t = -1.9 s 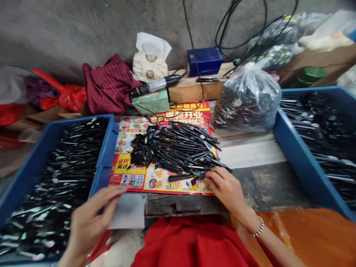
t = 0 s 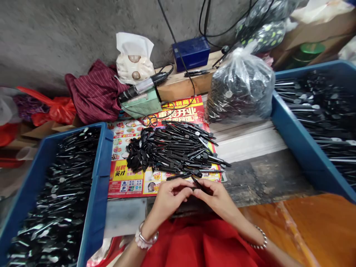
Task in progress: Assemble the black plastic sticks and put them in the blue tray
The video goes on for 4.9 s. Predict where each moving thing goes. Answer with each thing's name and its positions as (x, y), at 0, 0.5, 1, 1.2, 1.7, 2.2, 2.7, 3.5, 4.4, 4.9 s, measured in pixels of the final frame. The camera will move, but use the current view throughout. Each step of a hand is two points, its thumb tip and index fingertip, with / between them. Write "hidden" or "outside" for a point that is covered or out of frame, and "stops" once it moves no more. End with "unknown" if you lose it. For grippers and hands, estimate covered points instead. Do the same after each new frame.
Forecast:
black plastic stick: (200, 186) (198, 192) (197, 189) (197, 190) (192, 189) (191, 190) (187, 195) (139, 219) hidden hidden
small black plastic piece: (188, 188) (187, 189) (185, 187) (185, 187) (185, 187) (183, 188) (180, 194) (134, 215) hidden hidden
black plastic stick: hidden hidden hidden hidden hidden hidden hidden hidden (209, 173) (213, 187)
left hand: (191, 190)/(194, 188) (186, 190)/(192, 188) (185, 188)/(190, 187) (185, 189)/(190, 187) (185, 189)/(190, 185) (188, 192)/(190, 186) (188, 199)/(188, 191) (134, 229)/(148, 209) unknown
right hand: (193, 189)/(189, 187) (194, 193)/(188, 189) (193, 190)/(196, 202) (193, 190)/(190, 195) (198, 191)/(191, 187) (197, 192)/(189, 187) (198, 196)/(186, 191) unknown

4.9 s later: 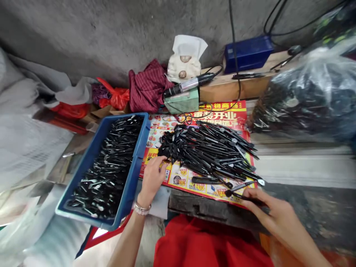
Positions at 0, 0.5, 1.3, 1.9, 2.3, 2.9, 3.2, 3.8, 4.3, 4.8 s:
black plastic stick: (245, 198) (239, 190) (248, 200) (243, 196) (231, 189) (229, 195) (227, 195) (221, 195) (221, 192) (219, 191)
small black plastic piece: hidden hidden (174, 167) (200, 178) (213, 184) (210, 176) (214, 187) (212, 189) stops
left hand: (165, 164)/(168, 159) (183, 167)/(188, 162) (174, 167)/(176, 166) (203, 182)/(208, 182) (214, 187)/(221, 186) (207, 177)/(209, 175) (214, 188)/(220, 188) (210, 191)/(218, 192) (210, 187)/(217, 188) (211, 188)/(216, 189)
right hand: (245, 202)/(243, 196) (237, 191)/(236, 187) (248, 201)/(243, 200) (239, 195)/(230, 194) (219, 188)/(215, 185) (222, 194)/(214, 187) (221, 195)/(213, 193) (219, 195)/(220, 209) (219, 192)/(219, 206) (218, 188)/(219, 205)

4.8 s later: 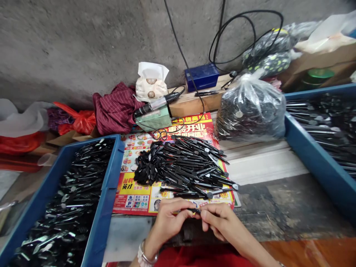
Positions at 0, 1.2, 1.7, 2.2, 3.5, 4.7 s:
black plastic stick: (200, 212) (179, 222) (86, 150) hidden hidden hidden
small black plastic piece: (192, 210) (173, 215) (77, 152) hidden hidden hidden
black plastic stick: hidden hidden hidden (220, 190) hidden (193, 191)
left hand: (192, 210)/(197, 210) (180, 223)/(183, 216) (83, 153)/(88, 149) (104, 168)/(106, 162) (150, 193)/(153, 190) (171, 191)/(175, 187)

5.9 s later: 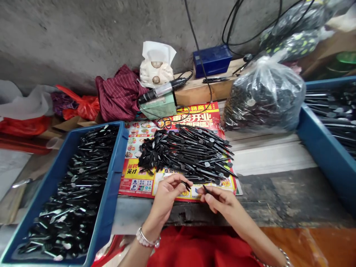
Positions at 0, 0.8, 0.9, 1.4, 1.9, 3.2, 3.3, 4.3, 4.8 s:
black plastic stick: (210, 193) (210, 192) (212, 191) (210, 193) (208, 198) (206, 200) (206, 200) (197, 208) (115, 170)
small black plastic piece: (186, 185) (197, 194) (198, 194) (189, 184) (196, 192) (196, 197) (196, 197) (188, 204) (108, 169)
left hand: (187, 184)/(187, 183) (197, 195)/(199, 192) (197, 195)/(200, 192) (191, 188)/(190, 184) (194, 191)/(201, 191) (197, 199)/(203, 197) (197, 200)/(203, 196) (200, 215)/(200, 201) (119, 171)/(123, 168)
right hand: (204, 194)/(198, 194) (202, 195)/(200, 194) (201, 194)/(202, 194) (208, 197)/(200, 187) (204, 199)/(196, 199) (202, 201)/(208, 217) (203, 201)/(204, 211) unknown

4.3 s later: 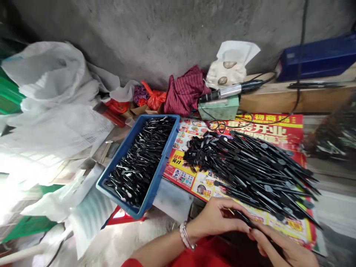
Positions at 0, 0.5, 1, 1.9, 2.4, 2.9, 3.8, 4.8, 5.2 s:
black plastic stick: (250, 224) (181, 152) (156, 118) hidden hidden hidden hidden hidden hidden
small black plastic piece: (238, 214) (176, 149) (152, 118) hidden hidden hidden hidden hidden hidden
small black plastic piece: hidden hidden hidden hidden hidden hidden hidden (210, 160) (218, 182)
left hand: (256, 233)/(255, 220) (184, 154)/(186, 153) (154, 121)/(157, 118) (236, 189)/(247, 192) unknown

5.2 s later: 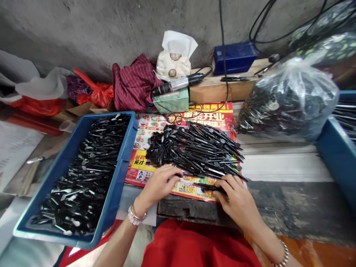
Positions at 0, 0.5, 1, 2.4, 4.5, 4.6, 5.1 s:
black plastic stick: (214, 188) (205, 188) (214, 191) (211, 201) (205, 194) (205, 194) (206, 184)
small black plastic piece: (179, 175) (189, 177) (187, 178) (197, 190) (198, 193) (199, 191) (196, 181)
left hand: (179, 175)/(183, 175) (190, 178)/(195, 178) (192, 183)/(193, 179) (198, 197)/(203, 192) (194, 194)/(200, 194) (194, 192)/(200, 192) (190, 182)/(198, 180)
right hand: (217, 189)/(216, 187) (217, 190)/(208, 185) (220, 193)/(214, 190) (214, 205)/(211, 201) (207, 194)/(206, 201) (205, 192)/(205, 200) (203, 182)/(200, 191)

